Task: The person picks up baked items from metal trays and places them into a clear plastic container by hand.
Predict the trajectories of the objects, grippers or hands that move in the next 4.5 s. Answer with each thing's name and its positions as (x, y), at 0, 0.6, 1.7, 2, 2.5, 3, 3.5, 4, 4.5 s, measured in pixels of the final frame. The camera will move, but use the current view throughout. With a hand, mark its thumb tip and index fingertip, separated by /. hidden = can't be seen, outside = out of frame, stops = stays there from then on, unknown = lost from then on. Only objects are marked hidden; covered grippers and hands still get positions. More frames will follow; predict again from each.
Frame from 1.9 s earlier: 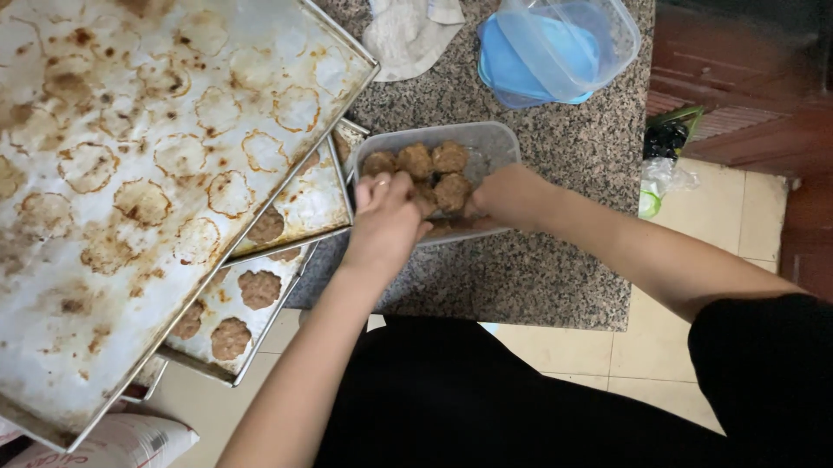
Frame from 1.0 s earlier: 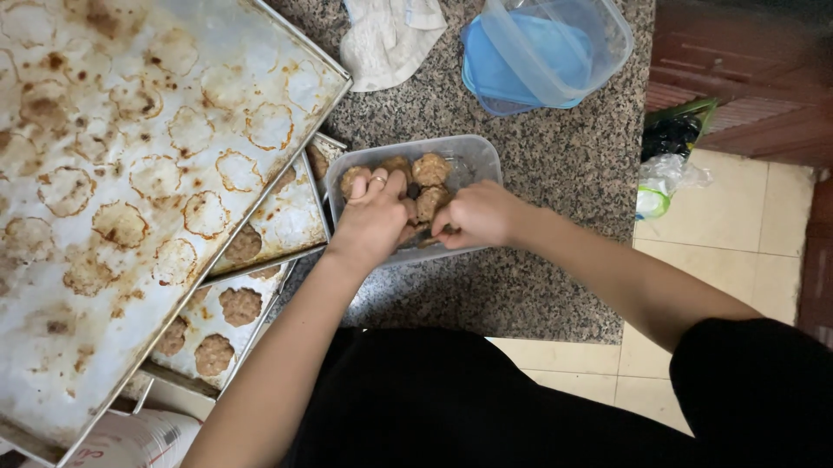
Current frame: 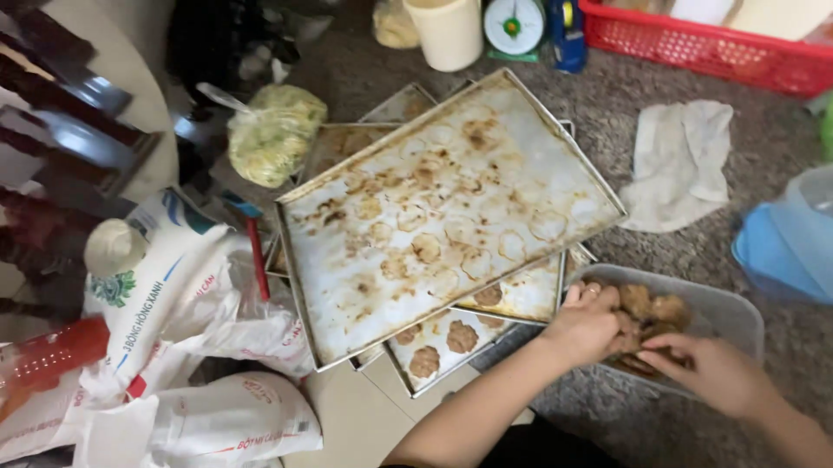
empty stained metal baking tray: (442, 214) (442, 214) (400, 231) (399, 226) (411, 230) (445, 205) stops
round brown baked patty: (487, 294) (487, 294) (487, 294) (498, 304) (525, 310) (702, 359) (706, 366) (677, 365) (702, 372)
left hand: (627, 340)/(623, 331) (532, 325)/(537, 310) (420, 323)/(413, 316) (417, 316)/(410, 311) (461, 326)/(455, 312) (637, 373)/(639, 365) (619, 367)/(624, 354) (649, 373)/(626, 366) (658, 382)/(646, 364)
right hand: (655, 364)/(652, 357) (643, 343)/(643, 338) (509, 314)/(510, 299) (506, 323)/(510, 291) (526, 329)/(539, 313) (712, 374)/(717, 367) (679, 371)/(694, 379) (686, 370)/(698, 394) (691, 372)/(694, 385)

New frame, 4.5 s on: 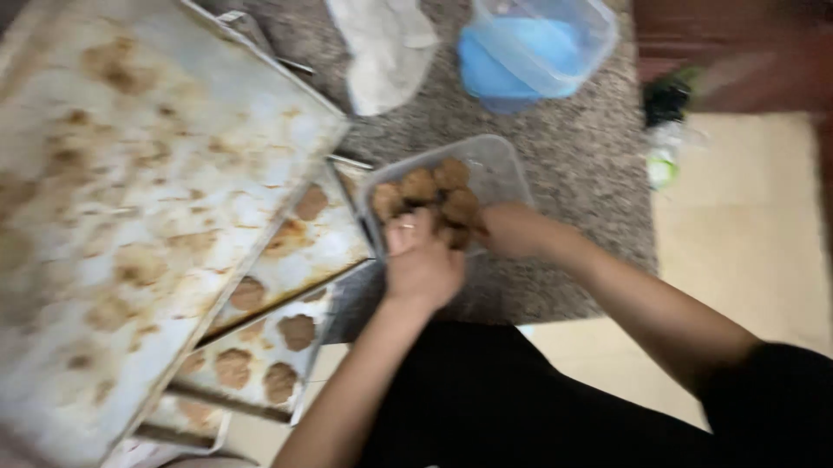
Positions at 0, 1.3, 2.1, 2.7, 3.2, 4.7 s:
empty stained metal baking tray: (124, 214) (124, 214) (124, 214) (124, 214) (124, 214) (70, 214)
round brown baked patty: (476, 231) (476, 226) (477, 219) (444, 235) (444, 235) hidden
left hand: (456, 253)/(444, 240) (458, 243)/(445, 228) (456, 242)/(444, 222) (357, 255)/(351, 223) (172, 329)/(143, 325) outside
right hand: (474, 231)/(482, 237) (491, 231)/(494, 237) (492, 222)/(499, 227) (492, 222)/(492, 221) (434, 219)/(427, 223) (337, 276)/(335, 264)

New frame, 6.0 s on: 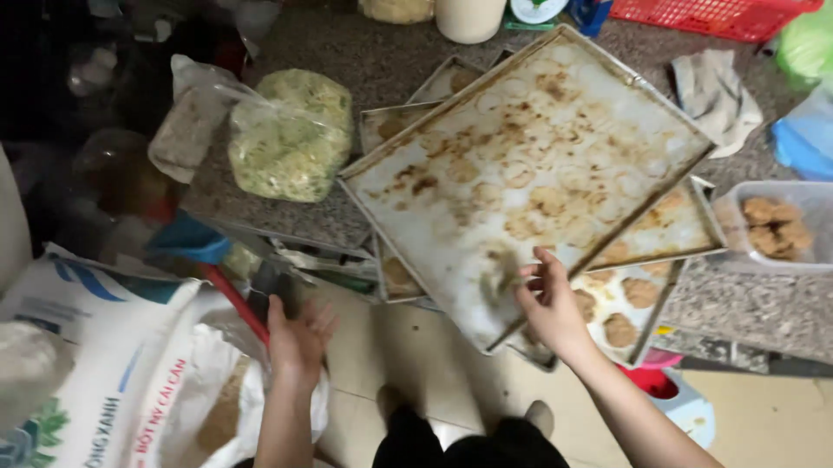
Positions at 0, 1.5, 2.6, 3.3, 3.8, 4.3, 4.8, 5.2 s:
empty stained metal baking tray: (523, 185) (490, 142) (422, 131) (198, 167) (208, 182) (284, 182) stops
plastic bag of shredded cabbage: (290, 135) (343, 52) (346, 13) (346, 13) (346, 13) (346, 13) hidden hidden
round brown baked patty: hidden hidden hidden (568, 168) (568, 168) (568, 168) (579, 231) (585, 231)
round brown baked patty: hidden hidden hidden (518, 159) (518, 159) (518, 159) (518, 159) (552, 230)
left hand: (270, 291)/(287, 305) (278, 44)/(281, 76) (304, 161)/(275, 149) (102, 245)/(94, 240) (170, 282)/(155, 288) (416, 268)/(422, 242) (526, 269)/(520, 250) (537, 270)/(532, 234)
right hand: (517, 290)/(536, 252) (494, 253)/(531, 248) (566, 199)/(590, 190) (297, 138)/(304, 126) (330, 187)/(335, 176) (531, 278)/(542, 270) (583, 258)/(588, 239) (579, 264)/(589, 244)

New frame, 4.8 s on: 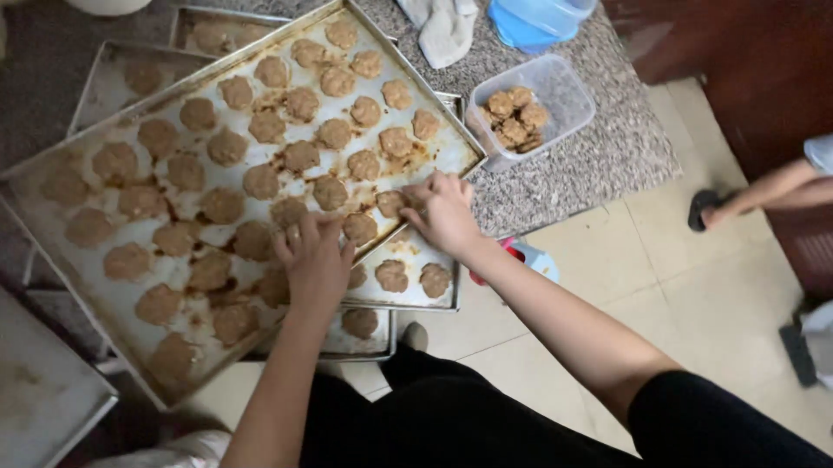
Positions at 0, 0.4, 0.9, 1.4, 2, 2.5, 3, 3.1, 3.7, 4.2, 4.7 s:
round brown baked patty: (391, 203) (397, 194) (435, 187) (607, 102) (587, 142) (630, 118) (652, 95) (642, 101) (621, 105) (638, 115) (607, 136)
round brown baked patty: (359, 229) (366, 210) (383, 208) (377, 216) (553, 142) (558, 146) (609, 122) (605, 123) (582, 130) (584, 149) (565, 166)
left hand: (354, 245)/(341, 228) (365, 239)/(348, 203) (381, 236)/(348, 206) (359, 241)/(334, 248) (517, 178)/(496, 182) (531, 178)/(510, 178) (580, 139)/(567, 151) (583, 137)/(571, 146) (563, 137)/(553, 149) (573, 164)/(568, 152) (554, 168)/(542, 165)
right hand: (403, 214)/(403, 191) (402, 215)/(406, 191) (423, 209)/(426, 190) (588, 121)/(589, 115) (558, 168)/(553, 161) (601, 142)/(594, 138) (622, 121)/(605, 131) (608, 128)/(595, 140) (591, 135)/(575, 135) (617, 146)/(610, 134) (588, 165)/(586, 155)

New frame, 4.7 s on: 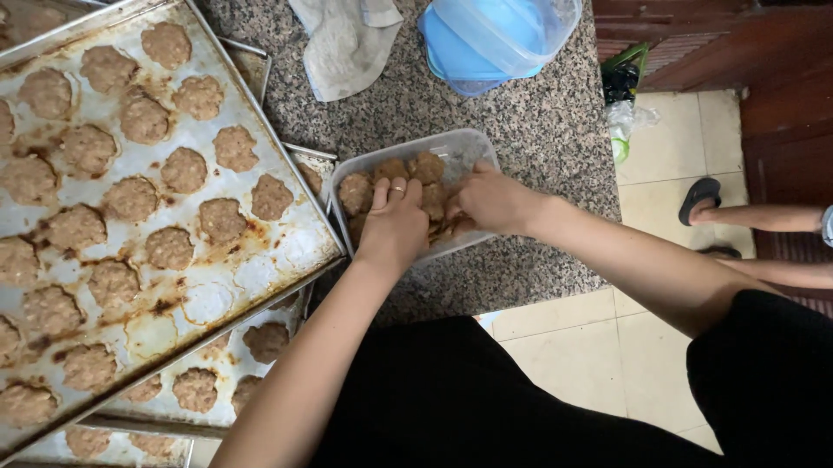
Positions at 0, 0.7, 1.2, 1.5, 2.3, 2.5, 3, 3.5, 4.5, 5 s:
round brown baked patty: (449, 226) (446, 230) (437, 236) (433, 246) hidden hidden hidden hidden hidden hidden
round brown baked patty: (427, 235) (427, 235) (420, 242) (414, 256) hidden hidden hidden hidden hidden hidden
round brown baked patty: (271, 198) (271, 198) (271, 198) (271, 198) (268, 206) (229, 213) (228, 216) (267, 223) (468, 206) (466, 211)
round brown baked patty: (221, 220) (221, 220) (221, 220) (221, 220) (221, 220) (219, 223) (213, 232) (263, 236) (465, 212) (464, 217)
left hand: (421, 232)/(408, 226) (414, 231)/(400, 230) (415, 247)/(409, 236) (406, 251)/(400, 238) (285, 222)/(262, 212) (240, 224)/(217, 218) (235, 229)/(202, 223) (282, 249)/(251, 224) (464, 226)/(442, 234) (460, 225)/(445, 223)
right hand: (454, 236)/(459, 218) (456, 239)/(455, 231) (456, 236)/(448, 241) (455, 243)/(451, 245) (326, 261)/(317, 254) (333, 265)/(325, 256) (362, 250)/(352, 235) (443, 187)/(432, 171) (480, 209)/(487, 191) (474, 213)/(480, 200)

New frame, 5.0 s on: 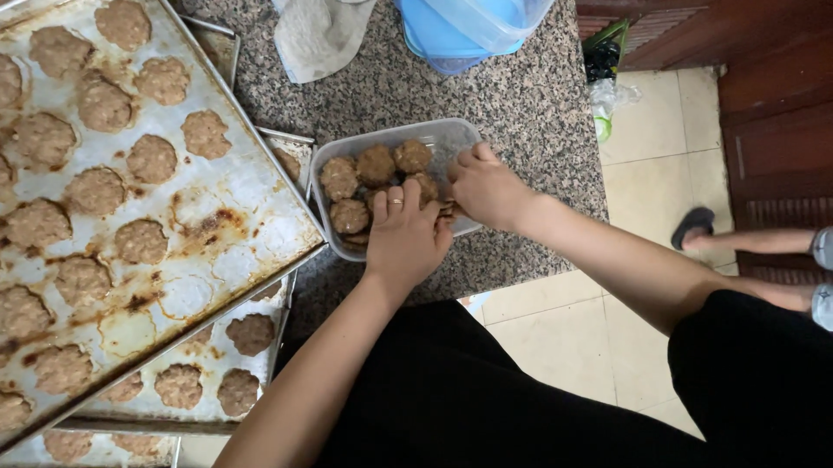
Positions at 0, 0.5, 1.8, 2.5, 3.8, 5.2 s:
round brown baked patty: (448, 207) (454, 210) hidden (436, 230) stops
round brown baked patty: (446, 213) (451, 215) hidden (431, 238) stops
round brown baked patty: (139, 241) (139, 241) (246, 175) (248, 200) (217, 245) (247, 239)
round brown baked patty: (82, 281) (82, 281) (82, 281) (99, 272) (132, 322) (156, 312)
round brown baked patty: (22, 313) (22, 313) (22, 313) (61, 288) (70, 347) (110, 337)
round brown baked patty: (62, 368) (62, 368) (63, 351) (55, 303) (59, 358) (103, 350)
left hand: (441, 222)/(426, 220) (442, 224)/(437, 214) (90, 367)/(48, 353) (64, 299)/(29, 278) (86, 368)/(53, 362) (105, 354)/(94, 350)
right hand: (456, 209)/(462, 196) (467, 197)/(475, 192) (165, 254)/(161, 214) (92, 277)/(107, 234) (158, 327)/(167, 268) (159, 335)/(187, 302)

